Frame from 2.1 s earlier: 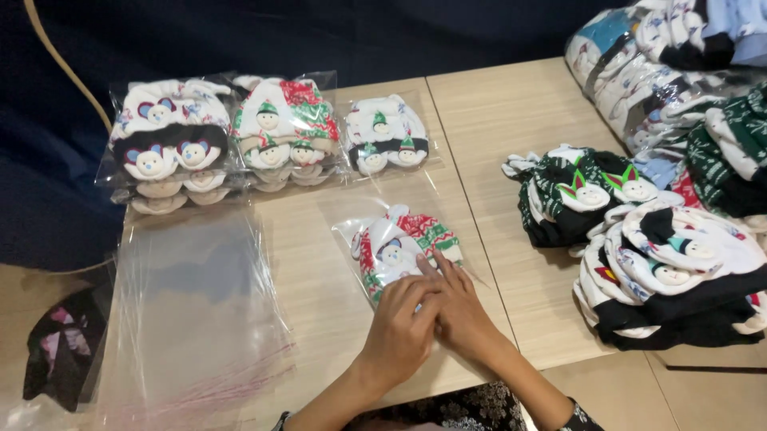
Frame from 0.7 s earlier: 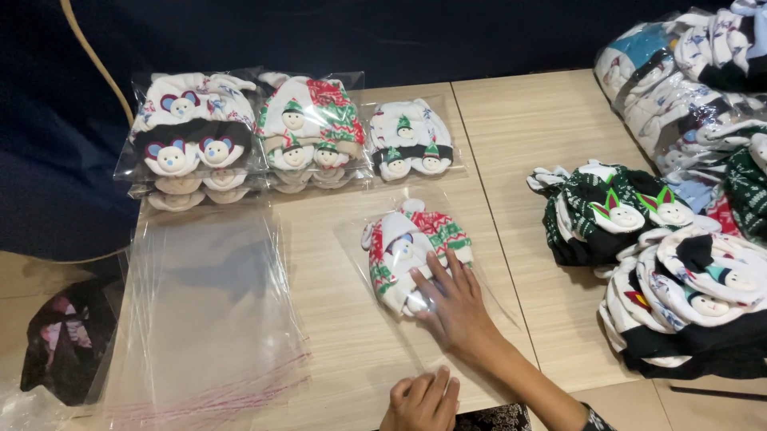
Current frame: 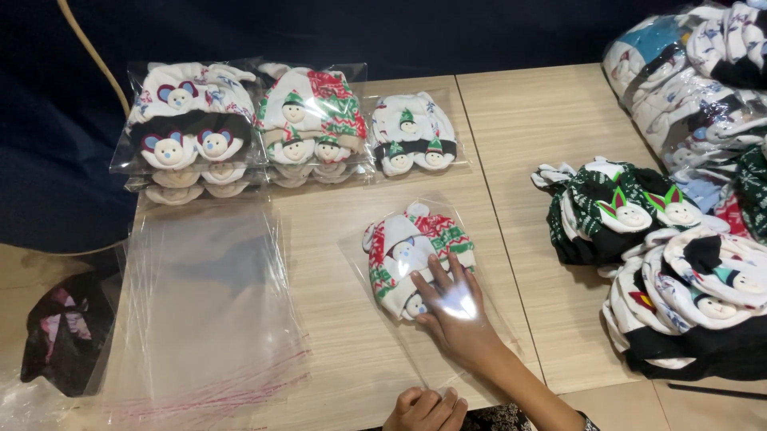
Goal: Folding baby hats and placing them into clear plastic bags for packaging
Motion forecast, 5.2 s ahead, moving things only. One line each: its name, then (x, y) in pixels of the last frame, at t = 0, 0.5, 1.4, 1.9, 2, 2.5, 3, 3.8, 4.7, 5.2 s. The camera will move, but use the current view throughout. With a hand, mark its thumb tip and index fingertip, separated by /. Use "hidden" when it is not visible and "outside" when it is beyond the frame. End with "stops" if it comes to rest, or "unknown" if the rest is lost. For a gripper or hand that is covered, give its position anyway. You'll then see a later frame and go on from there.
left hand: (461, 398)/(462, 398) (468, 420)/(469, 410) (422, 338)/(399, 285) (422, 336)/(399, 293) (422, 335)/(400, 292) (420, 333)/(402, 294) (423, 337)/(403, 297) (421, 345)/(400, 286) (426, 342)/(413, 289) (428, 344)/(412, 288)
right hand: (415, 317)/(415, 276) (440, 323)/(436, 279) (428, 344)/(420, 310) (401, 320)/(412, 299) (402, 318)/(411, 301) (409, 318)/(412, 303) (408, 321)/(414, 304) (408, 322)/(403, 305) (425, 326)/(421, 295) (439, 335)/(419, 310)

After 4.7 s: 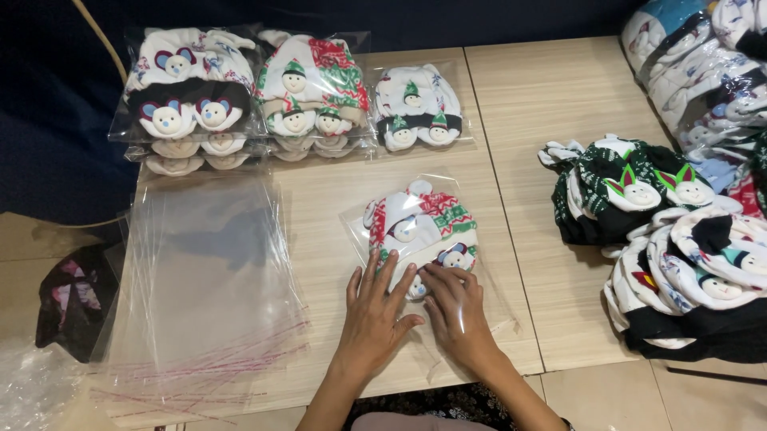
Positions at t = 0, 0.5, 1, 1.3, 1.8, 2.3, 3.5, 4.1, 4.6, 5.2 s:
left hand: (425, 317)/(414, 265) (427, 319)/(413, 264) (429, 322)/(413, 266) (429, 326)/(408, 263) (414, 315)/(403, 261) (381, 312)/(344, 271) (374, 299)/(344, 252) (367, 279)/(362, 265) (378, 287)/(324, 228) (376, 285)/(332, 242)
right hand: (425, 302)/(422, 271) (440, 311)/(420, 285) (426, 305)/(423, 271) (429, 311)/(417, 266) (461, 331)/(467, 288) (518, 276)/(514, 272) (492, 268)/(502, 247) (488, 274)/(494, 246) (493, 260)/(498, 254) (491, 263)/(497, 251)

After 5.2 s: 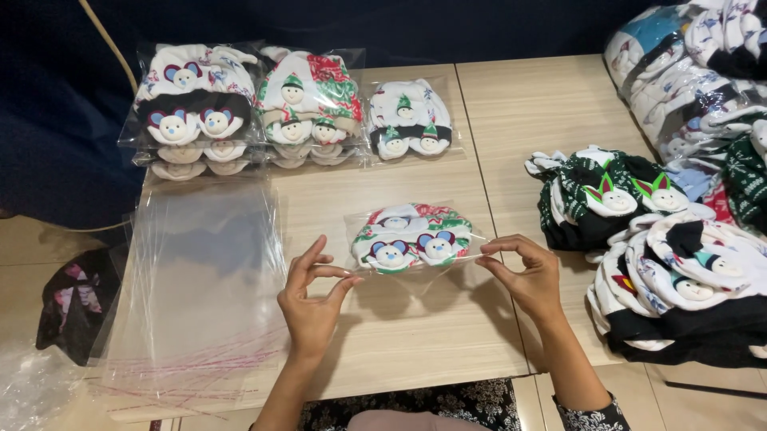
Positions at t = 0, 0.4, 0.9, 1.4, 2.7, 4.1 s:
red, green and white baby hat set in clear plastic bag: (412, 237) (415, 242) (414, 253) (410, 257) (431, 217) (417, 102)
left hand: (366, 280)/(324, 238) (359, 277)/(365, 280) (364, 324)/(370, 310) (386, 293)/(386, 274) (390, 240)/(371, 220) (436, 149)/(405, 112)
right hand: (477, 261)/(482, 249) (487, 253)/(482, 262) (480, 302)/(472, 295) (453, 284)/(451, 268) (478, 227)/(492, 212) (458, 108)/(466, 108)

